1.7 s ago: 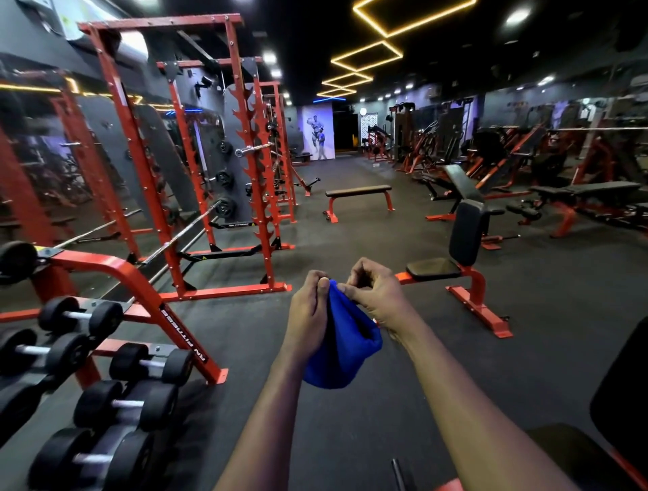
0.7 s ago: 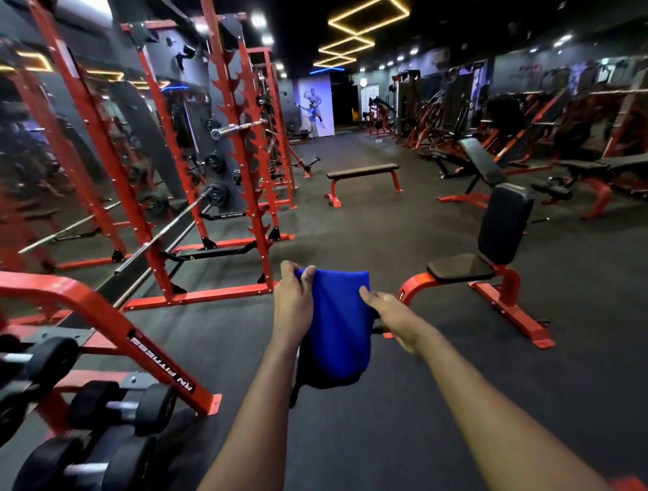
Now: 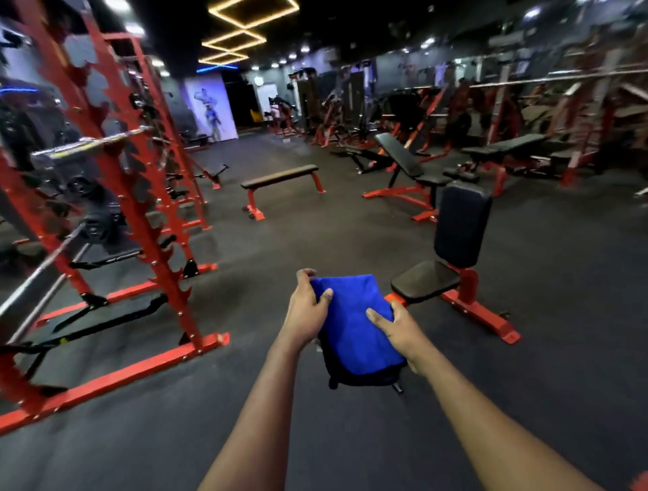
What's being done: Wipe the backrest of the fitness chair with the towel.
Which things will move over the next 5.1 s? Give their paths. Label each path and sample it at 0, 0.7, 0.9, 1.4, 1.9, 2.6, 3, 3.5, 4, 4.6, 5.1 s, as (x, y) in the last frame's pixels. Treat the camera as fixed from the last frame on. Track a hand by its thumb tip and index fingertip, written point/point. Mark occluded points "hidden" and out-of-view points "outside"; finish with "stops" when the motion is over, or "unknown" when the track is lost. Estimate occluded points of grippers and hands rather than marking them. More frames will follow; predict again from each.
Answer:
blue towel: (356, 326) (393, 246) (394, 251) (420, 257) (415, 284) (414, 288) (413, 287) (408, 287) (404, 284) stops
left hand: (327, 289)/(315, 274) (376, 229)/(374, 228) (380, 239)/(378, 238) (386, 270)/(386, 271) (391, 288)/(387, 298) (389, 289)/(385, 296) (389, 290)/(386, 296) (383, 294)/(380, 300) stops
right hand: (363, 309)/(372, 312) (397, 238)/(400, 240) (398, 246)/(401, 246) (414, 262)/(420, 257) (401, 280)/(405, 273) (399, 287)/(403, 276) (399, 282)/(400, 274) (393, 284)/(393, 275) (388, 281)/(388, 276) stops

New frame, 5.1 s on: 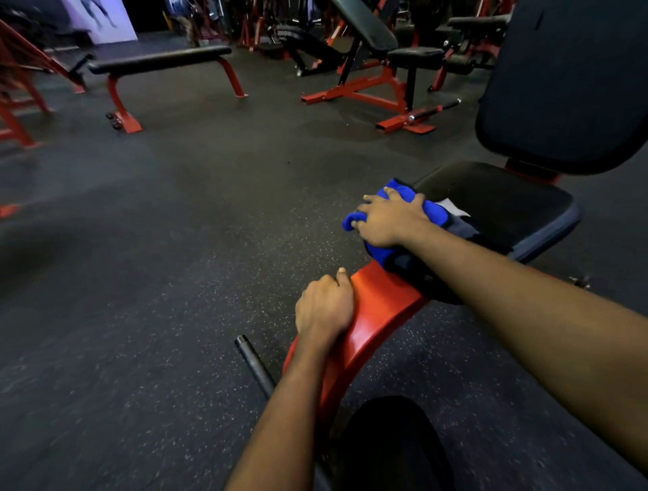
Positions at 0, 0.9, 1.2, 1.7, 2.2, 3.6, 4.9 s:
blue towel: (401, 229) (456, 268) (454, 246) (472, 260) (493, 242) (552, 217) (515, 190)
left hand: (340, 268)/(331, 285) (341, 266)/(331, 285) (340, 268)/(331, 284) (362, 253)/(350, 267) (361, 256)/(350, 270) (355, 257)/(346, 273) (355, 256)/(339, 272)
right hand: (355, 222)/(355, 208) (408, 252)/(403, 218) (408, 227)/(407, 201) (431, 240)/(426, 212) (457, 220)/(457, 199) (514, 208)/(500, 188) (483, 176)/(475, 161)

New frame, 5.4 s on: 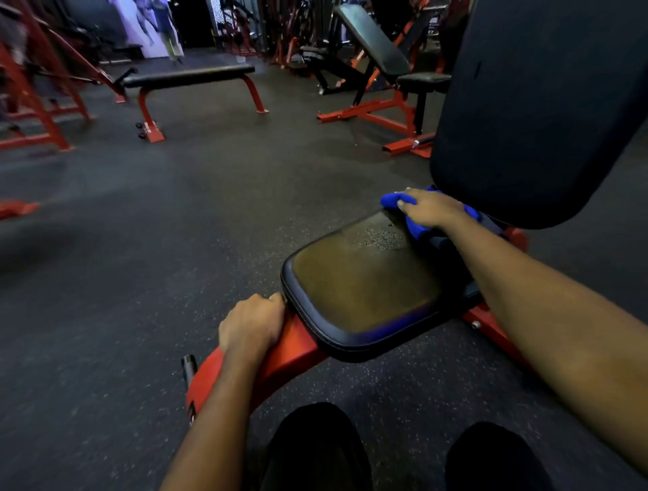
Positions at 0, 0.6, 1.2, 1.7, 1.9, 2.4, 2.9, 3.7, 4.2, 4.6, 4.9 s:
blue towel: (431, 219) (414, 229) (404, 222) (405, 229) (399, 261) (382, 290) (385, 230) (380, 273) (426, 229) (422, 214) (444, 237)
left hand: (270, 294)/(261, 308) (270, 293)/(261, 308) (273, 294)/(264, 308) (271, 295)/(261, 308) (269, 296)/(260, 310) (266, 297)/(259, 310) (266, 296)/(264, 308) (261, 293)/(259, 304) (300, 236)/(300, 246) (297, 237)/(299, 244) (296, 236)/(295, 249)
right hand: (399, 202)/(403, 189) (380, 223)/(372, 209) (375, 210)/(372, 202) (373, 218)/(369, 207) (363, 259)/(346, 244) (333, 289)/(314, 267) (347, 219)/(351, 211) (338, 260)/(328, 237) (387, 220)/(387, 202) (386, 205)/(391, 195) (400, 220)/(404, 205)

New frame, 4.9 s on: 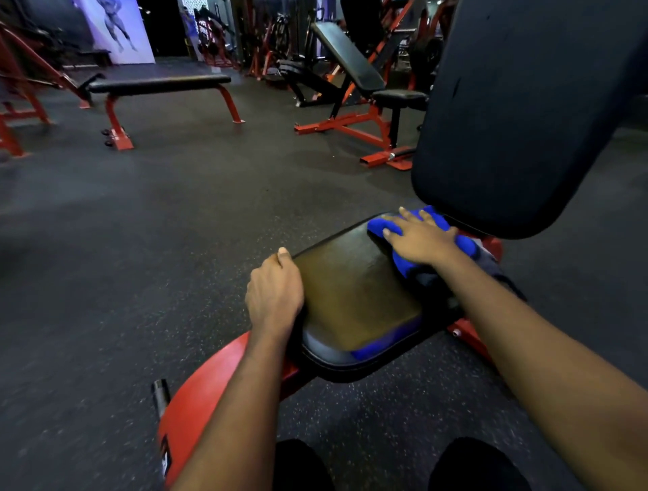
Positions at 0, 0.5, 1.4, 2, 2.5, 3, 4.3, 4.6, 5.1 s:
blue towel: (427, 247) (394, 329) (451, 303) (455, 301) (464, 289) (472, 269) (456, 250) (420, 225) (400, 219)
right hand: (384, 231)/(386, 216) (348, 306)/(355, 273) (437, 279)/(463, 263) (450, 280)/(478, 267) (457, 272)/(490, 260) (471, 254)/(493, 253) (434, 231)/(440, 221) (407, 214)/(403, 203) (372, 203)/(379, 201)

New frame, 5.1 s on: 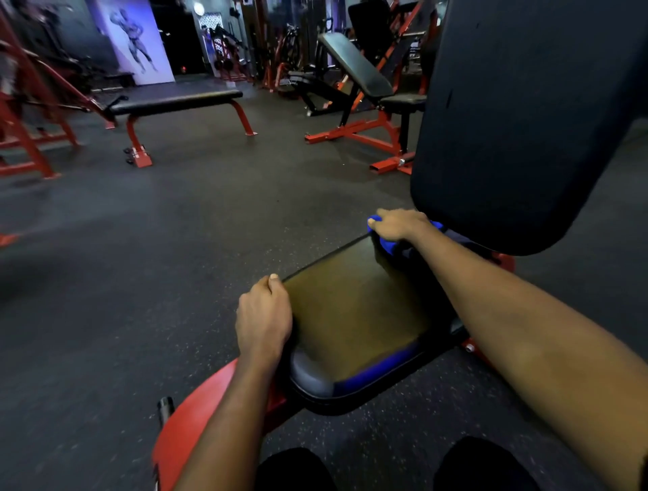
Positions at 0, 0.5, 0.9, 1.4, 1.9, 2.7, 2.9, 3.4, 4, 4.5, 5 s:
blue towel: (401, 235) (378, 236) (379, 240) (373, 241) (368, 240) (334, 261) (331, 263) (294, 303) (300, 337) (317, 371) (323, 379)
left hand: (270, 276)/(277, 284) (270, 275)/(278, 282) (270, 275)/(278, 283) (270, 275)/(279, 284) (267, 275)/(274, 281) (201, 337)/(210, 356) (202, 349)/(202, 366) (202, 358)/(205, 375) (201, 368)/(208, 380) stops
right hand: (370, 220)/(379, 216) (350, 230)/(357, 231) (337, 239)/(345, 238) (341, 236)/(346, 237) (340, 235)/(345, 238) (291, 257)/(301, 256) (289, 259)/(304, 254) (232, 336)/(236, 324) (255, 365)/(242, 332) (267, 386)/(257, 361) (276, 392)/(263, 354)

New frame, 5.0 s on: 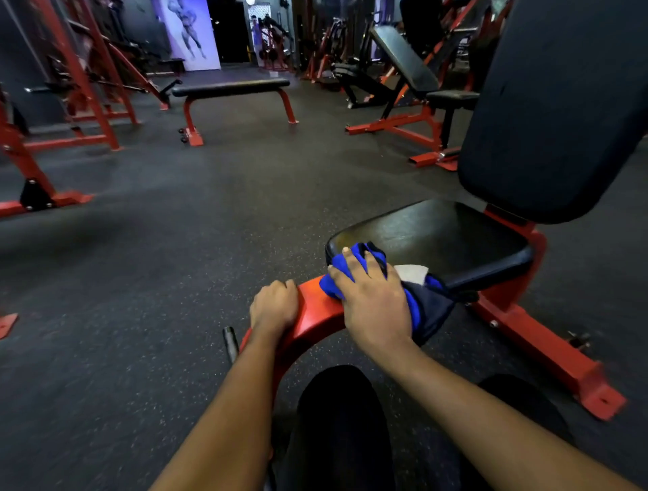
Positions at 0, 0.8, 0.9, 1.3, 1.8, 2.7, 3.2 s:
blue towel: (383, 290) (458, 237) (454, 232) (383, 272) (437, 198) (522, 158) (535, 162)
left hand: (286, 281)/(282, 292) (286, 278)/(282, 292) (285, 279)/(281, 293) (284, 275)/(282, 284) (413, 166)/(407, 162) (532, 142)/(531, 138) (585, 133)/(513, 156)
right hand: (347, 294)/(337, 270) (434, 213)/(441, 212) (427, 209)/(435, 208) (349, 241)/(344, 229) (454, 151)/(455, 152) outside outside

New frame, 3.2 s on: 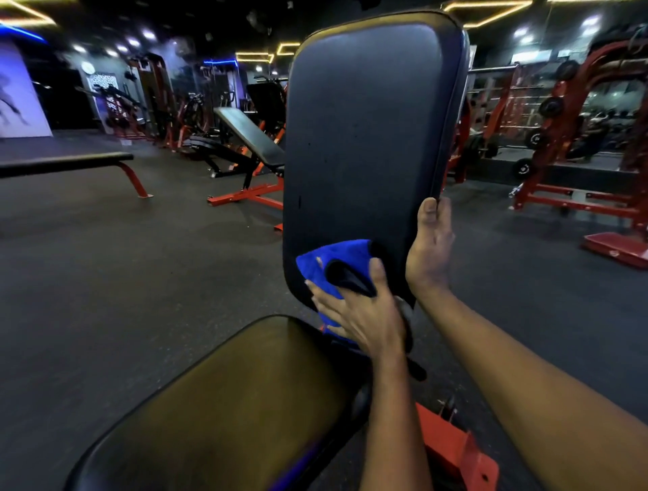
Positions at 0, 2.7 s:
blue towel: (344, 288) (353, 304)
left hand: (375, 264)/(327, 273) (383, 290)/(331, 289)
right hand: (431, 199)/(417, 204) (435, 212)/(422, 212)

